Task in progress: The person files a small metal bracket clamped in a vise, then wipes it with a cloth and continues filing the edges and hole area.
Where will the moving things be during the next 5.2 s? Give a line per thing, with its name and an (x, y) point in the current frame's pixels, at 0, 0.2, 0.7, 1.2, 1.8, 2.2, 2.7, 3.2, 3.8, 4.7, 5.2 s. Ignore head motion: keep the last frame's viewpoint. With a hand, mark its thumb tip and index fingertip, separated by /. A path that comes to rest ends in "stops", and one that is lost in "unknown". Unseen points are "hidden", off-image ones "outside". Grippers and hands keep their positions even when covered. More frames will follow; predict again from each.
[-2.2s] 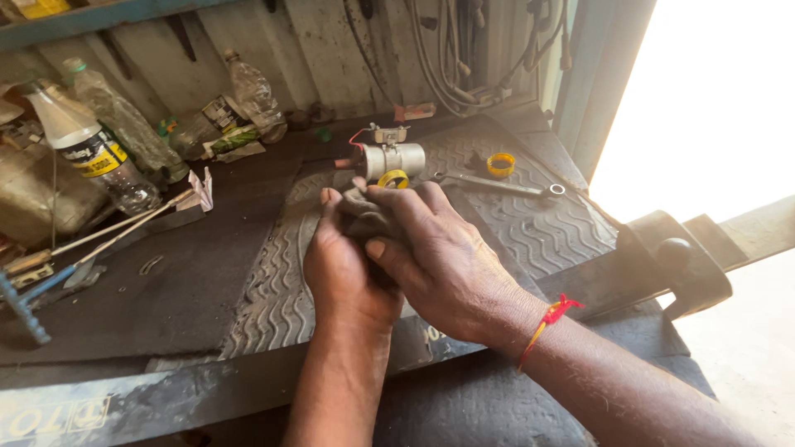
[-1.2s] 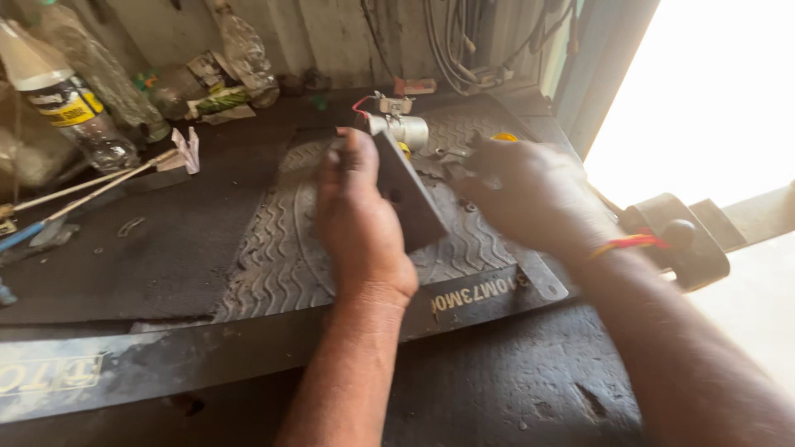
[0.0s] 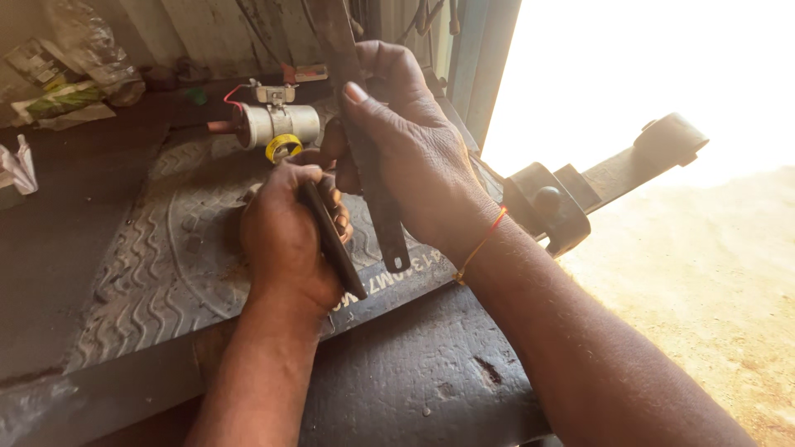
rectangular metal plate with hole: (330, 236) (341, 242) (343, 250) (345, 251) (347, 248) (345, 248) (344, 247) (337, 251) (333, 285) (387, 354) (383, 361)
long flat steel blade: (360, 130) (382, 178) (361, 213) (331, 245) (357, 247) (360, 254) (336, 273) (361, 273) (574, 258) (592, 243) (593, 258)
left hand: (308, 169)/(321, 171) (320, 173)/(336, 157) (318, 136)/(331, 138) (309, 140)/(320, 141) (305, 138)/(319, 137) (305, 137)/(316, 137) (300, 136)/(314, 136) (294, 132)/(309, 135) (293, 154)/(338, 156) (391, 359)/(383, 316) (401, 430)/(342, 346)
right hand: (353, 89)/(351, 60) (378, 75)/(361, 91) (376, 134)/(375, 92) (329, 128)/(348, 91) (357, 167)/(370, 110) (361, 140)/(372, 123) (324, 170)/(334, 147) (362, 171)/(367, 164) (560, 285)/(531, 286) (588, 272)/(534, 297) (583, 262)/(556, 235)

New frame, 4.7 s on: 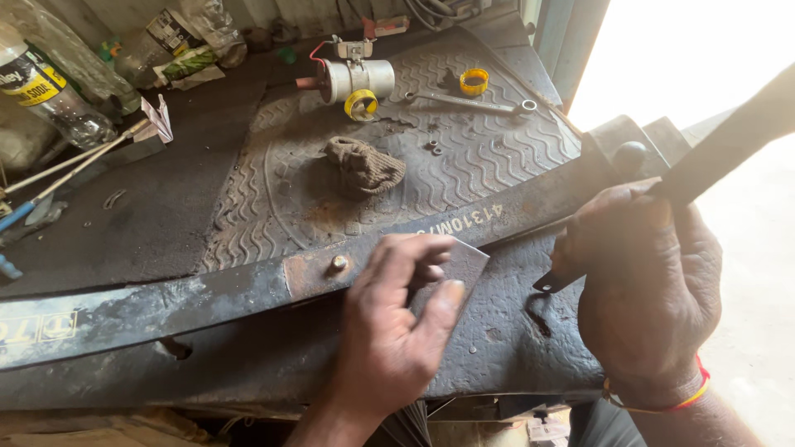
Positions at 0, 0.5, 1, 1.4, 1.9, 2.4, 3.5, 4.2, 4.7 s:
rectangular metal plate with hole: (452, 276) (448, 289) (457, 291) (472, 297) (475, 316) (480, 314) (558, 315) (553, 311) (550, 305)
long flat steel blade: (683, 180) (679, 195) (679, 262) (680, 294) (604, 335) (615, 325) (716, 330) (682, 332) (631, 338)
left hand: (456, 280)/(451, 242) (460, 350)/(411, 272) (447, 325)/(425, 278) (462, 331)/(451, 306) (494, 396)/(453, 305) (509, 389)/(438, 299) (534, 371)/(509, 289) (549, 364)/(490, 307) (541, 359)/(489, 304)
right hand: (672, 207)/(607, 235) (666, 195)/(639, 169) (698, 276)/(691, 232) (690, 377)/(680, 329) (609, 369)/(610, 304) (631, 361)/(623, 301) (710, 338)/(711, 300) (681, 358)/(668, 302) (654, 364)/(634, 315)

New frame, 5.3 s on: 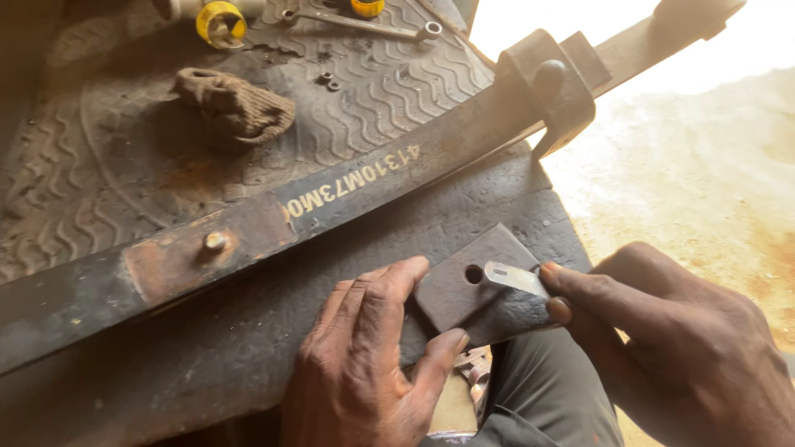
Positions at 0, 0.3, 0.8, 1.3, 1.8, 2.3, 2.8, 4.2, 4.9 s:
rectangular metal plate with hole: (475, 276) (473, 275) (471, 271) (477, 274) (477, 273) (473, 268) (499, 278) (500, 264) (502, 265)
long flat steel blade: (534, 283) (543, 286) (526, 279) (552, 266) (546, 244) (511, 260) (538, 239) (523, 266) (489, 220)
left hand: (454, 343)/(414, 260) (472, 350)/(441, 276) (463, 339)/(445, 287) (459, 355)/(438, 267) (462, 349)/(427, 249) (467, 341)/(425, 243) (499, 357)/(484, 224) (528, 339)/(460, 151) (529, 348)/(457, 160)
right hand: (560, 315)/(546, 270) (582, 321)/(554, 279) (575, 317)/(536, 271) (572, 277)/(564, 234) (559, 254)/(556, 233) (530, 283)/(511, 249) (538, 255)/(524, 221) (541, 281)/(511, 253) (517, 239)/(487, 213)

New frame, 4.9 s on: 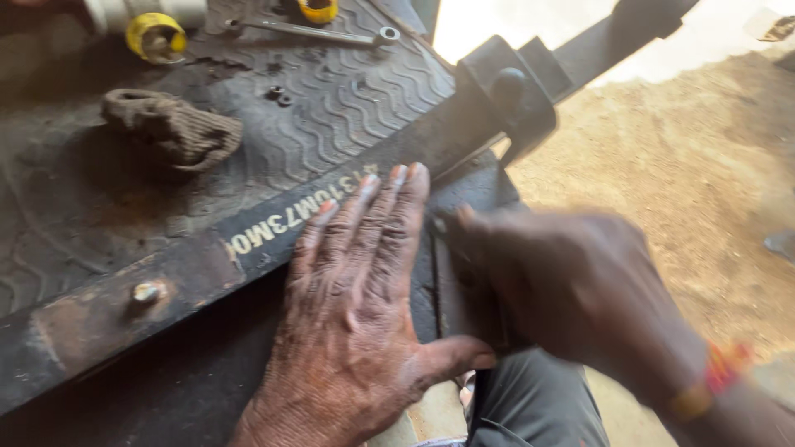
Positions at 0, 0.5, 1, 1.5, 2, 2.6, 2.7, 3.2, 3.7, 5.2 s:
long flat steel blade: (450, 230) (466, 257) (468, 275) (470, 306) (481, 285) (450, 222) (442, 251) (459, 313) (480, 302) (444, 253)
left hand: (496, 363)/(408, 172) (493, 363)/(407, 175) (494, 363)/(411, 176) (494, 361)/(415, 170) (491, 355)/(416, 174) (492, 352)/(413, 171) (497, 355)/(417, 168) (499, 361)/(422, 173) (491, 360)/(420, 169) (457, 347)/(402, 176)
right hand: (479, 247)/(448, 223) (488, 280)/(460, 253) (489, 293)/(461, 263) (502, 330)/(471, 293) (513, 305)/(476, 274) (493, 246)/(460, 223) (477, 287)/(451, 265) (492, 337)/(460, 310) (512, 316)/(483, 282) (483, 280)/(463, 258)

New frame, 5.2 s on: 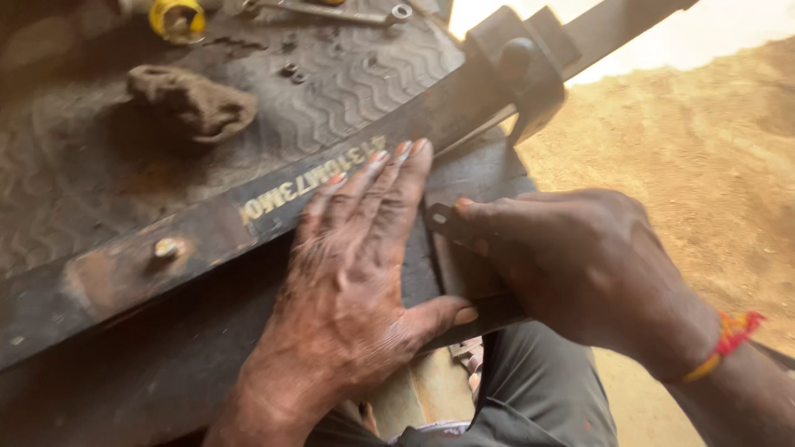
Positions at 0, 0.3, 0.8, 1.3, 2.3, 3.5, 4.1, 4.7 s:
rectangular metal plate with hole: (460, 252) (463, 232) (451, 238) (447, 228) (451, 236) (463, 239) (467, 235) (470, 247)
long flat steel blade: (452, 225) (464, 262) (442, 234) (424, 238) (455, 231) (448, 187) (606, 274) (576, 218)
left hand: (463, 317)/(412, 147) (474, 315)/(413, 145) (479, 310)/(409, 140) (472, 310)/(404, 142) (476, 310)/(412, 141) (470, 313)/(415, 147) (538, 309)/(414, 177) (430, 291)/(460, 150)
right hand: (489, 251)/(470, 230) (494, 292)/(467, 266) (481, 260)/(453, 244) (459, 265)/(433, 240) (478, 255)/(452, 226) (480, 209)/(478, 229) (612, 302)/(609, 257) (581, 236)/(570, 204)

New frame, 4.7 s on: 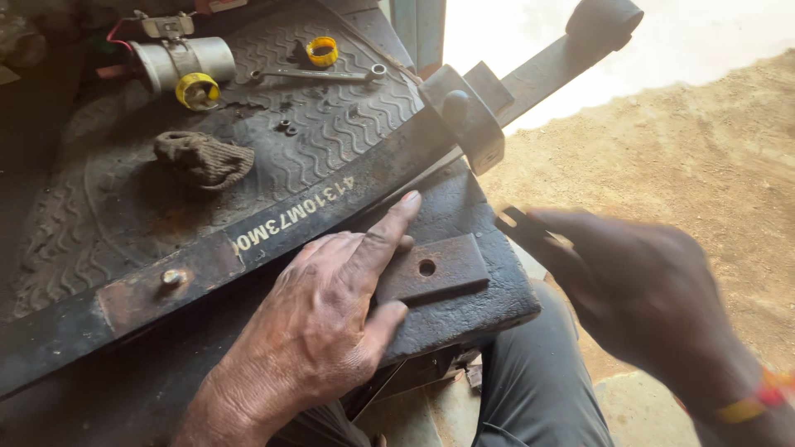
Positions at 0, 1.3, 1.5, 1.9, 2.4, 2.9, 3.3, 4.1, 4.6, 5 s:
rectangular metal plate with hole: (427, 267) (390, 269) (392, 267) (391, 266) (387, 263) (396, 260) (395, 258) (403, 244) (416, 260) (415, 260)
long flat steel blade: (534, 237) (403, 241) (402, 249) (397, 240) (404, 266) (413, 303) (406, 297) (382, 251) (399, 287) (394, 277)
left hand: (398, 308)/(410, 186) (418, 335)/(329, 188) (419, 328)/(329, 188) (416, 334)/(331, 189) (405, 330)/(326, 190) (395, 323)/(335, 196) (394, 324)/(335, 193) (388, 304)/(328, 190) (405, 321)/(338, 192) (410, 325)/(336, 192)
right hand: (539, 253)/(529, 224) (432, 256)/(409, 242) (424, 271)/(406, 258) (420, 256)/(403, 249) (429, 286)/(403, 266) (439, 326)/(399, 288) (433, 319)/(397, 288) (404, 273)/(385, 251) (429, 313)/(400, 274) (424, 298)/(391, 268)

